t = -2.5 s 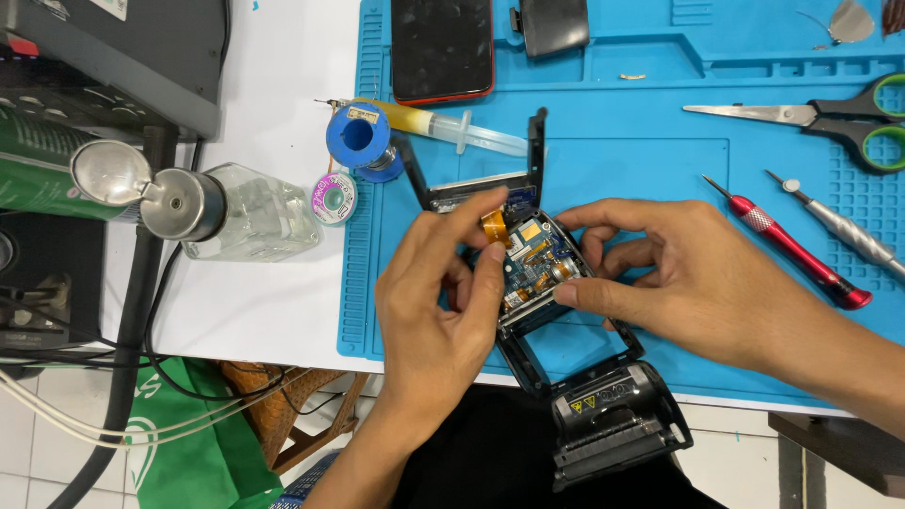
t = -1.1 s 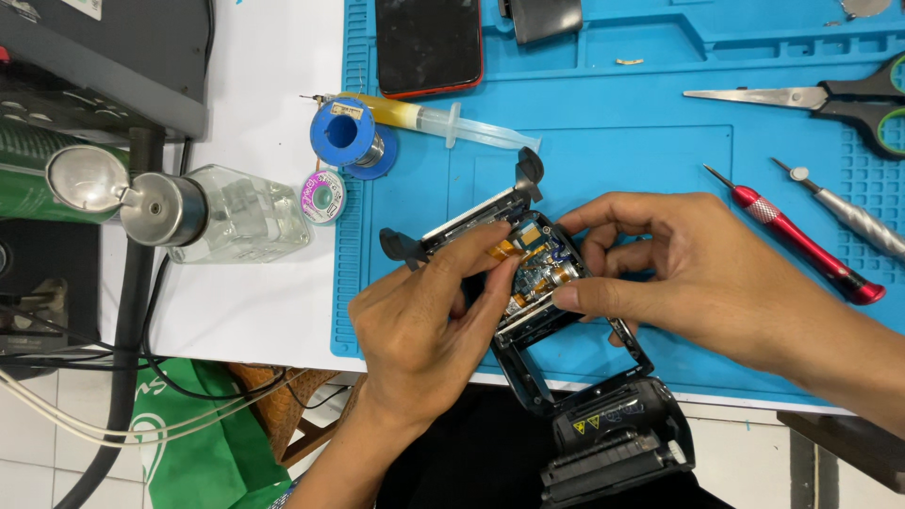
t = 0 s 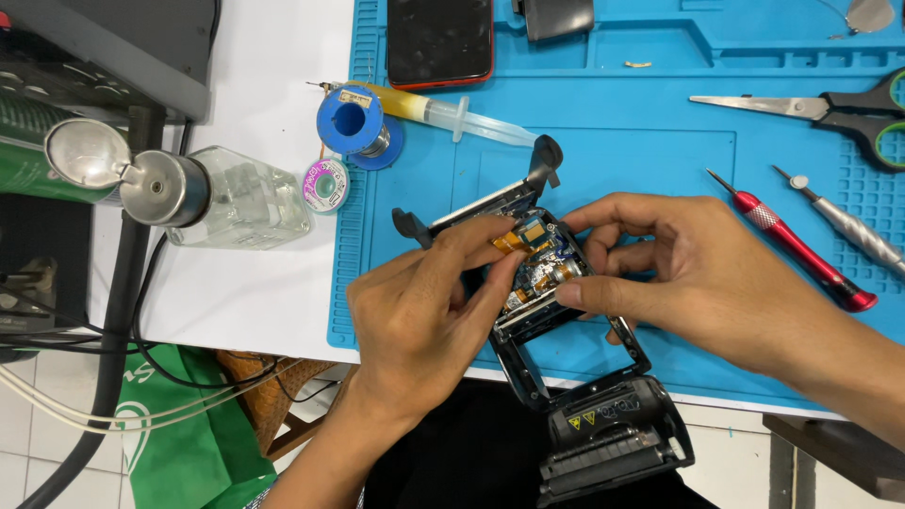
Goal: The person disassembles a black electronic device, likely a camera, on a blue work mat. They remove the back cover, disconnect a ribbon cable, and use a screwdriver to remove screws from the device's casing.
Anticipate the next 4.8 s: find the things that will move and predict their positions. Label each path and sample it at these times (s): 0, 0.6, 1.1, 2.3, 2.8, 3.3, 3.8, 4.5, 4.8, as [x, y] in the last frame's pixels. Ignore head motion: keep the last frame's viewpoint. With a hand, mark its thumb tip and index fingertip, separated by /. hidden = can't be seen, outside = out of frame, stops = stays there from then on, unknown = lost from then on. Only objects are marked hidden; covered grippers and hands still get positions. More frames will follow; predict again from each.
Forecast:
black printer cover with display and two side arms: [481, 208] [475, 209] [480, 211] [493, 207] [498, 206] [499, 205] [503, 203] [513, 207] [512, 208]
left hand: [512, 247]/[504, 227] [513, 251]/[501, 234] [515, 254]/[508, 239] [522, 255]/[517, 228] [523, 250]/[520, 227] [524, 253]/[521, 234] [526, 254]/[520, 217] [520, 256]/[526, 225] [509, 262]/[522, 226]
right hand: [560, 294]/[547, 239] [558, 295]/[546, 238] [559, 295]/[550, 239] [559, 302]/[548, 245] [557, 305]/[545, 250] [559, 304]/[547, 248] [557, 303]/[545, 249] [565, 312]/[556, 234] [567, 266]/[539, 238]

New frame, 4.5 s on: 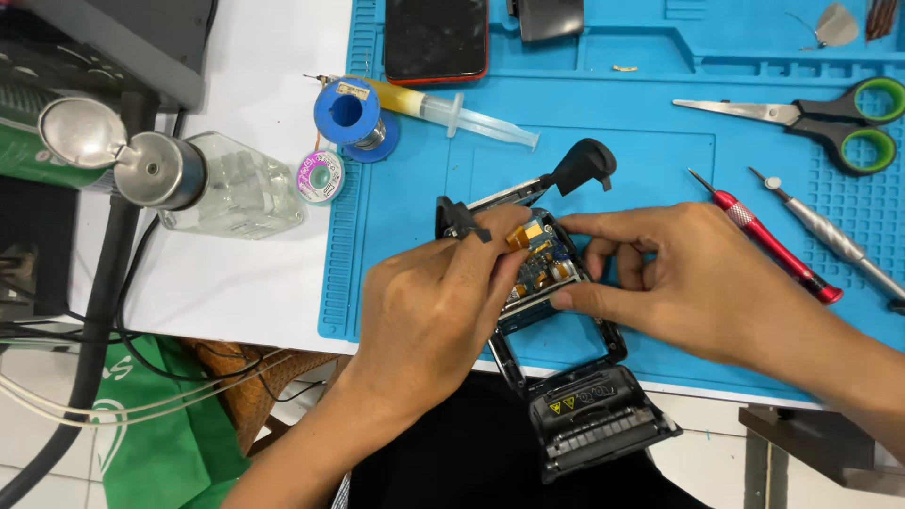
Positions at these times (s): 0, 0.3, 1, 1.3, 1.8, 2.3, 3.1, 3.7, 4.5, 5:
black printer cover with display and two side arms: [509, 198] [509, 199] [490, 201] [487, 204] [478, 215] [480, 216] [500, 214] [492, 210] stops
left hand: [515, 247]/[522, 215] [504, 253]/[519, 215] [495, 251]/[506, 210] [497, 243]/[514, 204] [471, 246]/[514, 195] [458, 254]/[525, 178] [481, 272]/[483, 278] [501, 259]/[494, 252] [500, 259]/[485, 274] [497, 258]/[478, 283]
right hand: [558, 302]/[549, 229] [561, 256]/[534, 229] [527, 253]/[518, 249] [527, 250]/[516, 245] [525, 248]/[521, 250] [519, 253]/[509, 241] [538, 235]/[514, 244] [524, 254]/[509, 243] [526, 246]/[521, 240] [524, 247]/[530, 243]

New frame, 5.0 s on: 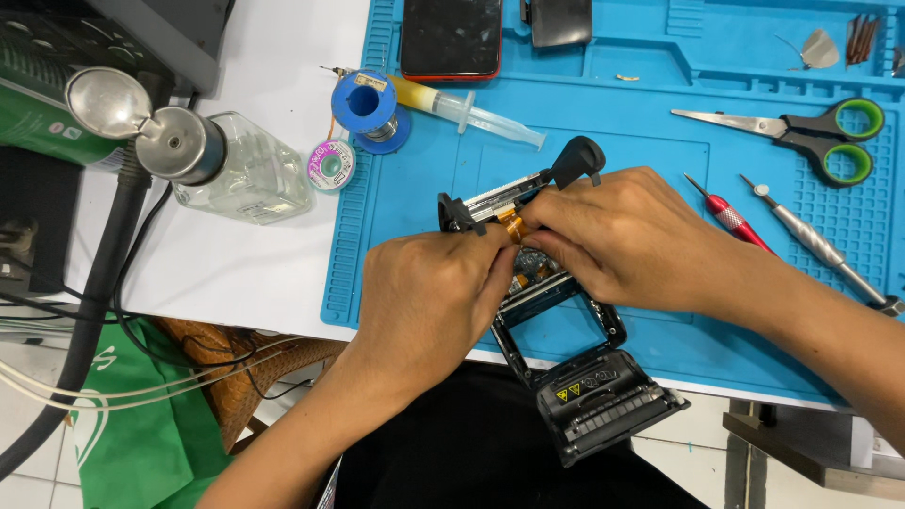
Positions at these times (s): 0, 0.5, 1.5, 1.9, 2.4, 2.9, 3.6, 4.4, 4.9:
left hand: [506, 246]/[486, 270] [507, 245]/[486, 274] [495, 253]/[494, 259] [505, 250]/[495, 256] [510, 251]/[495, 253] [512, 248]/[487, 257] [509, 247]/[483, 263] [501, 261]/[491, 266] [482, 269]/[483, 173]
right hand: [531, 238]/[536, 235] [534, 236]/[542, 238] [526, 252]/[516, 236] [524, 248]/[520, 239] [528, 248]/[522, 239] [527, 246]/[531, 242] [530, 240]/[531, 234] [542, 245]/[520, 232] [610, 507]/[611, 263]

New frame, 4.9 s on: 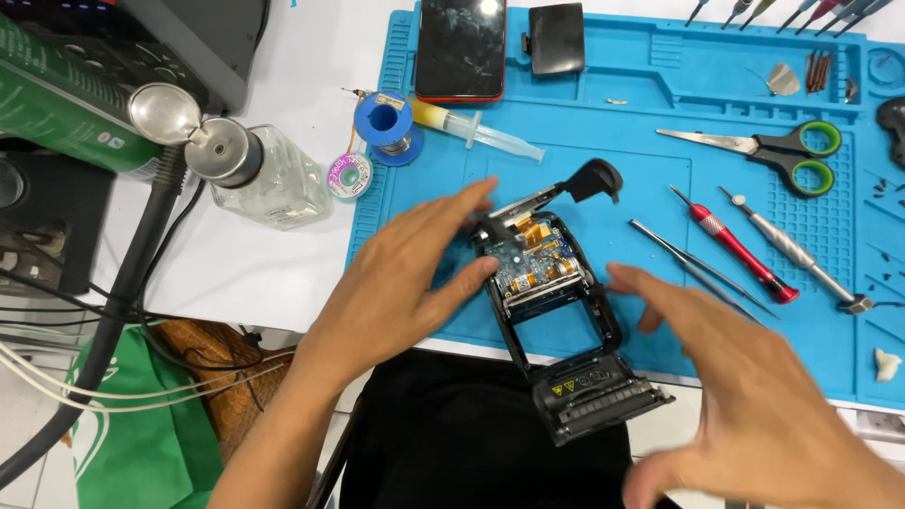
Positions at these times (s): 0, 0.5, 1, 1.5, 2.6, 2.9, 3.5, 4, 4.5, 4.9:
black portable printer body: [554, 311] [551, 294] [564, 299] [654, 360] [654, 365] [658, 371] [667, 387] [666, 396] [666, 396] [621, 339]
black printer cover with display and two side arms: [526, 206] [529, 194] [533, 186] [566, 246] [560, 315] [567, 353] [508, 309] [507, 311] [506, 316] [507, 309]
left hand: [493, 265]/[494, 181] [498, 231]/[495, 220] [511, 220]/[495, 235] [557, 312]/[514, 292] [539, 429]/[513, 332] [558, 473]/[523, 355] [516, 398]/[511, 216] [506, 389]/[548, 240] [510, 395]/[553, 239] [500, 376]/[519, 221]
right hand: [613, 484]/[607, 266] [546, 398]/[678, 315] [540, 354]/[589, 272] [690, 437]/[688, 320] [702, 361]/[688, 330] [734, 367]/[706, 343] [688, 459]/[681, 377] [701, 464]/[695, 391] [721, 464]/[714, 406] [630, 398]/[696, 309]

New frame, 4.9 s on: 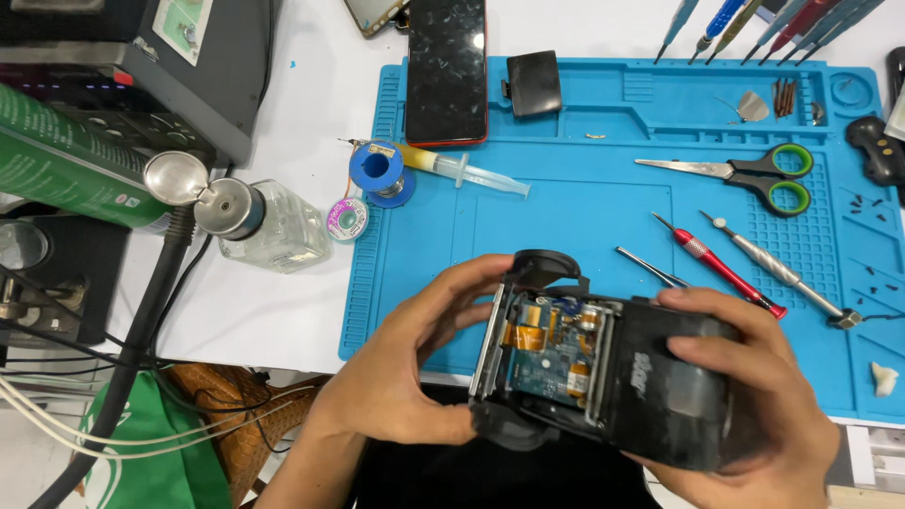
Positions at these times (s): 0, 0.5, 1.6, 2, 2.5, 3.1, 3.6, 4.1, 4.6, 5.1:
black portable printer body: [608, 370] [567, 344] [581, 338] [595, 340] [610, 344] [614, 342] [614, 340] [613, 342] [619, 329] [625, 335]
black printer cover with display and two side arms: [498, 346] [484, 335] [512, 332] [518, 336] [537, 341] [537, 338] [530, 331] [541, 340] [529, 319] [549, 314]
left hand: [493, 412]/[506, 262] [497, 391]/[520, 269] [519, 392]/[545, 268] [521, 396]/[548, 274] [534, 399]/[574, 282] [541, 403]/[574, 278] [535, 400]/[568, 273] [522, 393]/[585, 286] [546, 388]/[569, 258] [552, 385]/[567, 253]
right hand: [624, 426]/[678, 337] [613, 398]/[618, 282] [647, 407]/[694, 270] [693, 399]/[712, 292] [693, 413]/[728, 305] [713, 458]/[749, 304] [718, 455]/[750, 303] [716, 456]/[749, 308] [717, 456]/[739, 300] [642, 436]/[710, 282]

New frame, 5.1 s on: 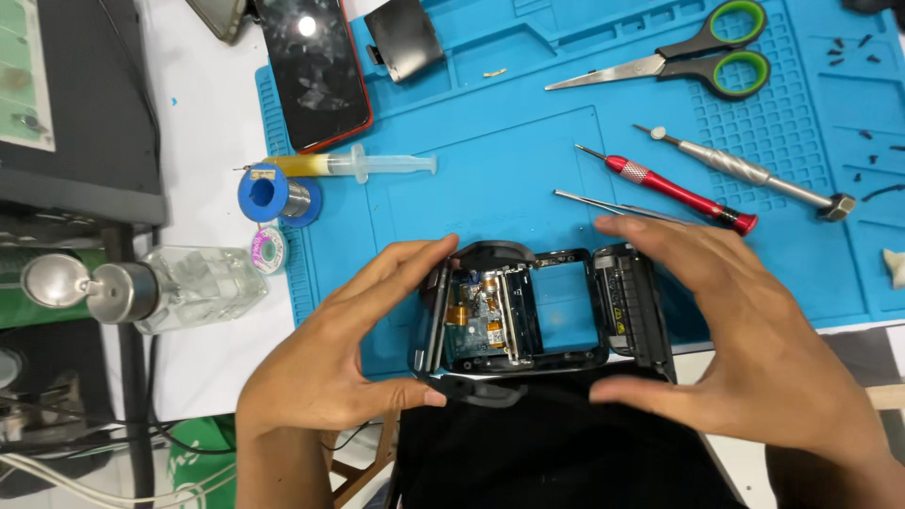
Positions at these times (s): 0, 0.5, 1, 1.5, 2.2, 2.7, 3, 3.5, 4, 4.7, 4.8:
black portable printer body: [537, 311] [532, 320] [541, 348] [546, 356] [557, 380] [560, 383] [554, 375] [550, 371] stops
black printer cover with display and two side arms: [436, 317] [403, 308] [383, 328] [366, 333] [355, 356] [353, 362] [362, 359] [367, 354] [370, 348] stops
left hand: [445, 398]/[451, 239] [415, 399]/[415, 241] [383, 437]/[401, 257] [359, 455]/[398, 264] [335, 474]/[400, 279] [330, 470]/[394, 282] [346, 476]/[387, 281] [363, 466]/[387, 278] [365, 461]/[392, 275] stops
right hand: [600, 401]/[622, 223] [593, 397]/[634, 209] [615, 378]/[656, 171] [649, 350]/[668, 154] [668, 375]/[693, 175] [679, 384]/[699, 180] [661, 383]/[694, 184] [662, 382]/[686, 193] [658, 378]/[686, 190] stops

